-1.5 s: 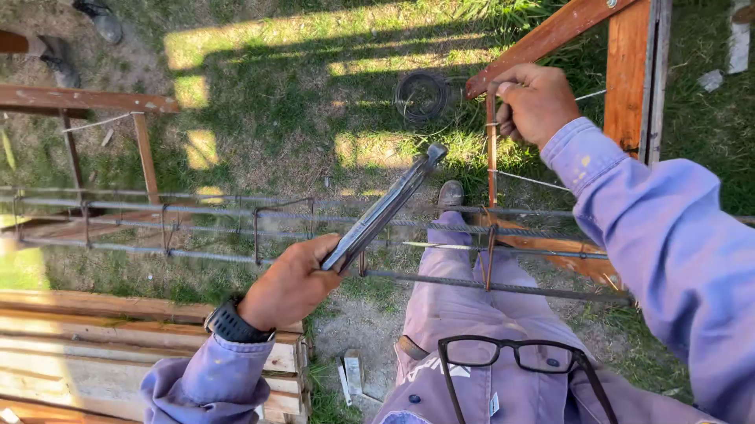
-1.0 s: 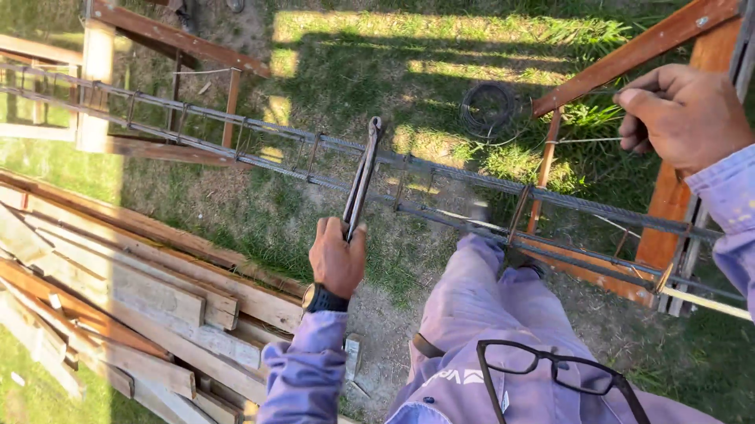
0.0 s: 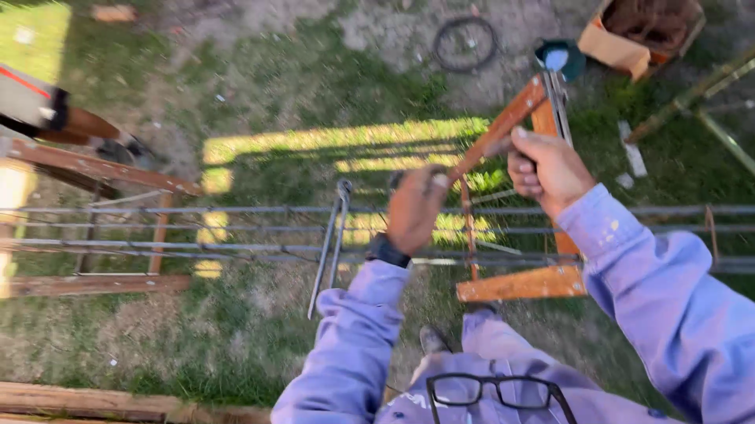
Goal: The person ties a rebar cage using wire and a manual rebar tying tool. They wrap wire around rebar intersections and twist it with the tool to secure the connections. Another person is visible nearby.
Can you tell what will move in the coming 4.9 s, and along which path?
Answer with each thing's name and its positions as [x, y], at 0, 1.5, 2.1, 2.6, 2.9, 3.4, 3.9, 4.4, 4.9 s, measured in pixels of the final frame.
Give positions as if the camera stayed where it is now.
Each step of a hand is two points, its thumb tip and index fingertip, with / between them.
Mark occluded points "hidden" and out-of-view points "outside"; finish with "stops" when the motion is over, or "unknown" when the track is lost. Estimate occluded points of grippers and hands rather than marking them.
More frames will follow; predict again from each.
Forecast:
folded bundle of tie wire: [498, 147] [495, 143] [509, 124] [516, 153] [529, 127] [516, 141] [500, 113] [503, 121] [516, 121]
left hand: [443, 181]/[443, 171] [504, 146]/[506, 170] [481, 166]/[479, 178] [488, 155]/[471, 166] [475, 138]/[476, 156] [469, 141]/[468, 159] [495, 126]/[507, 142] [499, 136]/[499, 154] [489, 148]/[497, 165]
right hand: [513, 129]/[508, 149] [494, 75]/[507, 105] [540, 57]/[542, 93] [516, 164]/[545, 166] [527, 127]/[537, 148] [520, 144]/[521, 172] [511, 70]/[493, 79] [510, 61]/[518, 94] [535, 71]/[539, 102]

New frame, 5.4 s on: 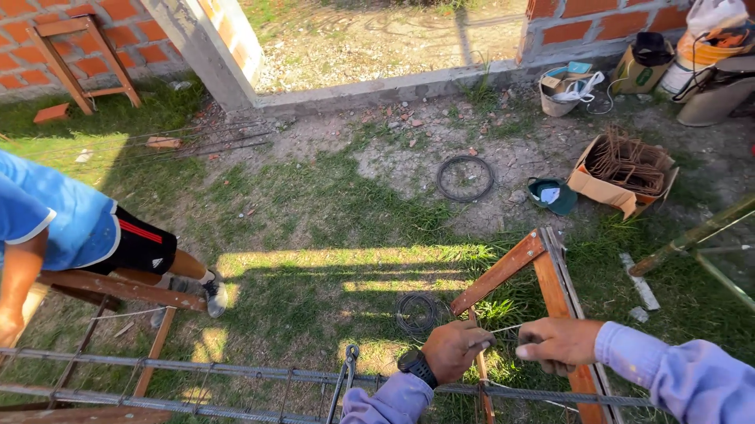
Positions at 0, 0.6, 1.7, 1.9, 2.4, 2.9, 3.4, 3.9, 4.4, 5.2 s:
folded bundle of tie wire: [512, 339] [510, 347] [487, 253] [503, 283] [496, 307] [531, 347] [499, 317] [484, 283] [492, 318] [491, 345]
left hand: [487, 341]/[495, 341] [476, 337]/[463, 349] [434, 249]/[432, 248] [443, 263]/[446, 264] [455, 299]/[450, 307] [464, 297]/[463, 305] [460, 309]/[459, 318] [463, 307]/[500, 323] [493, 339]/[487, 358] [480, 341]/[464, 362]
right hand: [518, 352]/[530, 356] [510, 345]/[532, 372] [516, 295]/[519, 251] [505, 295]/[507, 313] [490, 310]/[505, 323] [504, 317]/[511, 352] [493, 323]/[508, 338] [504, 259]/[478, 272] [501, 253]/[504, 288] [478, 354]/[501, 370]

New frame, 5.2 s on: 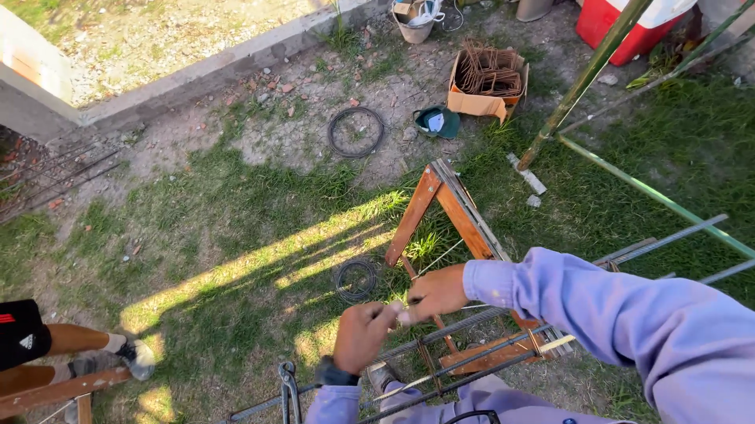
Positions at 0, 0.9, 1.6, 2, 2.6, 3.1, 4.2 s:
folded bundle of tie wire: [408, 304] [392, 286] [410, 308] [410, 295] [405, 265] [400, 234] [390, 226]
left hand: [397, 305]/[391, 330] [390, 311]/[401, 314] [394, 309]/[398, 331] [391, 317]/[398, 315] [401, 338]/[398, 322] [323, 247]/[323, 253] [299, 263]/[297, 276]
right hand: [397, 321]/[425, 321] [382, 216]/[385, 248] [405, 332]/[433, 304] [407, 296]/[433, 295] [332, 310]/[361, 324] [444, 252]/[422, 252] [382, 233]/[402, 238]

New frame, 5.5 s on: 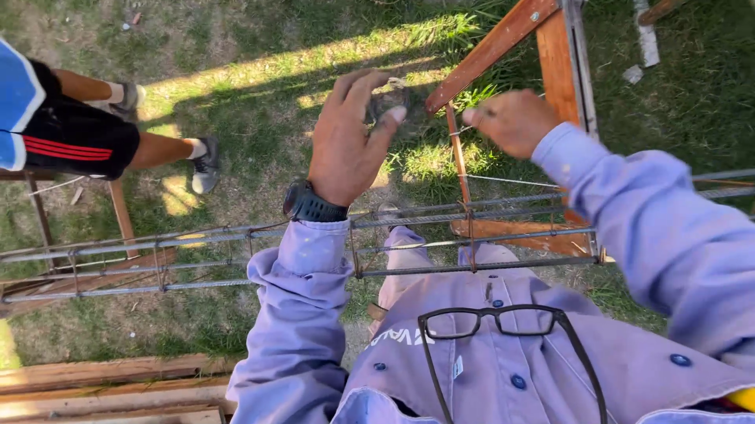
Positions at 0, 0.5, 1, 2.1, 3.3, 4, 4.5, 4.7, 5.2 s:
folded bundle of tie wire: [478, 114] [514, 76] [518, 89] [515, 133] [498, 150] [484, 132] [511, 133] [512, 133] [512, 152]
left hand: [399, 109]/[387, 77] [359, 110]/[349, 87] [410, 110]/[415, 86] [482, 137]/[516, 158] [473, 163]/[457, 178] [464, 164]/[490, 161] [482, 188]/[496, 175] [475, 172]/[486, 173] [472, 172]/[467, 188]
right hand: [463, 112]/[475, 114] [489, 76]/[514, 81] [489, 95]/[532, 84] outside/[493, 67] [487, 162]/[536, 155] [507, 70]/[465, 107] [587, 8]/[570, 75] [520, 99]/[543, 104] [496, 167]/[531, 155]

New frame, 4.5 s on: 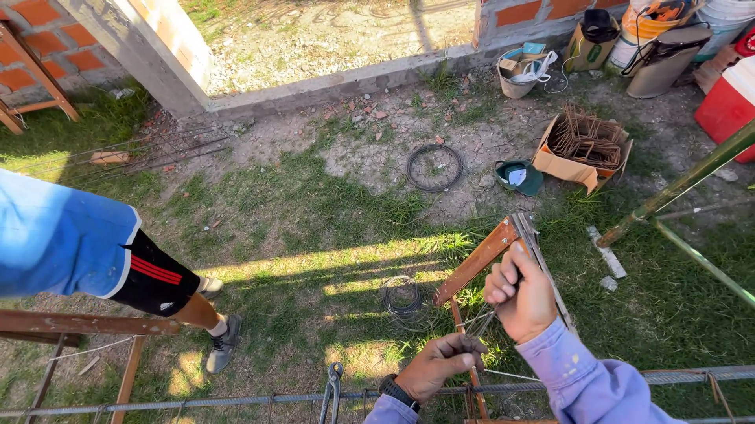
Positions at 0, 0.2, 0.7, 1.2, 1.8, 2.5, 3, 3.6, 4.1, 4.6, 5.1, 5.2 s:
folded bundle of tie wire: [486, 316] [489, 318] [494, 333] [462, 334] [466, 362] [475, 331] [517, 360] [488, 309] [477, 309] [497, 324] [494, 351] [495, 360]
left hand: [473, 360]/[483, 350] [468, 348]/[477, 350] [465, 348]/[463, 363] [439, 338]/[482, 321] [459, 312]/[440, 331] [460, 343]/[454, 334] [435, 352]/[421, 359] [441, 325]/[456, 338] [486, 362]/[485, 360] [430, 328]/[416, 344] [458, 345]/[437, 359] [459, 345]/[438, 360]
right hand: [513, 245]/[513, 279] [489, 293]/[505, 297] [484, 345]/[509, 336] [437, 299]/[428, 319] [449, 384]/[461, 379] [476, 360]/[485, 342] [483, 332]/[493, 367] [481, 302]/[474, 316] [475, 254]/[476, 274] [518, 320]/[519, 312] [470, 357]/[498, 363] [475, 360]/[497, 374]

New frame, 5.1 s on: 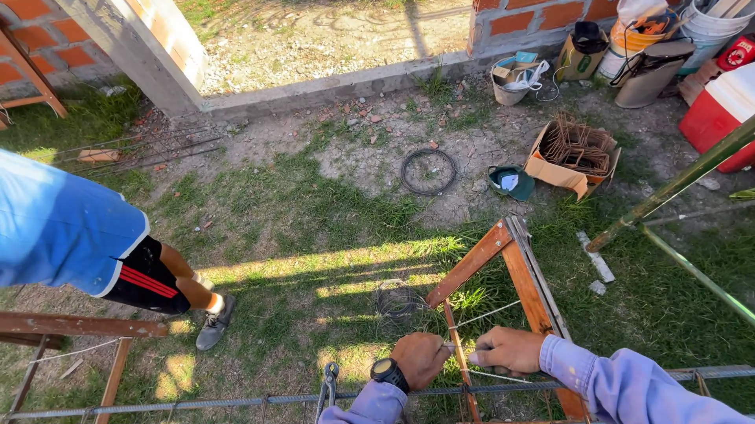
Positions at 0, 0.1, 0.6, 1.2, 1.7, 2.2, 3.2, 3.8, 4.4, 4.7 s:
folded bundle of tie wire: [490, 351] [491, 360] [483, 319] [419, 373] [472, 301] [498, 362] [456, 307] [467, 320] [467, 300] [458, 308]
left hand: [454, 345]/[433, 359] [455, 345]/[434, 360] [434, 337]/[442, 358] [454, 357]/[455, 357] [409, 284]/[391, 289] [431, 325]/[408, 332] [427, 322]/[446, 343] [437, 339]/[440, 357] [414, 316]/[427, 340] [457, 354]/[460, 353]
right hand: [466, 357]/[494, 363] [471, 360]/[492, 375] [471, 315]/[482, 333] [399, 370]/[432, 379] [477, 326]/[476, 289] [450, 342]/[459, 355] [451, 257]/[442, 271] [476, 294]/[484, 295] [451, 297]/[444, 316] [454, 250]/[451, 273]

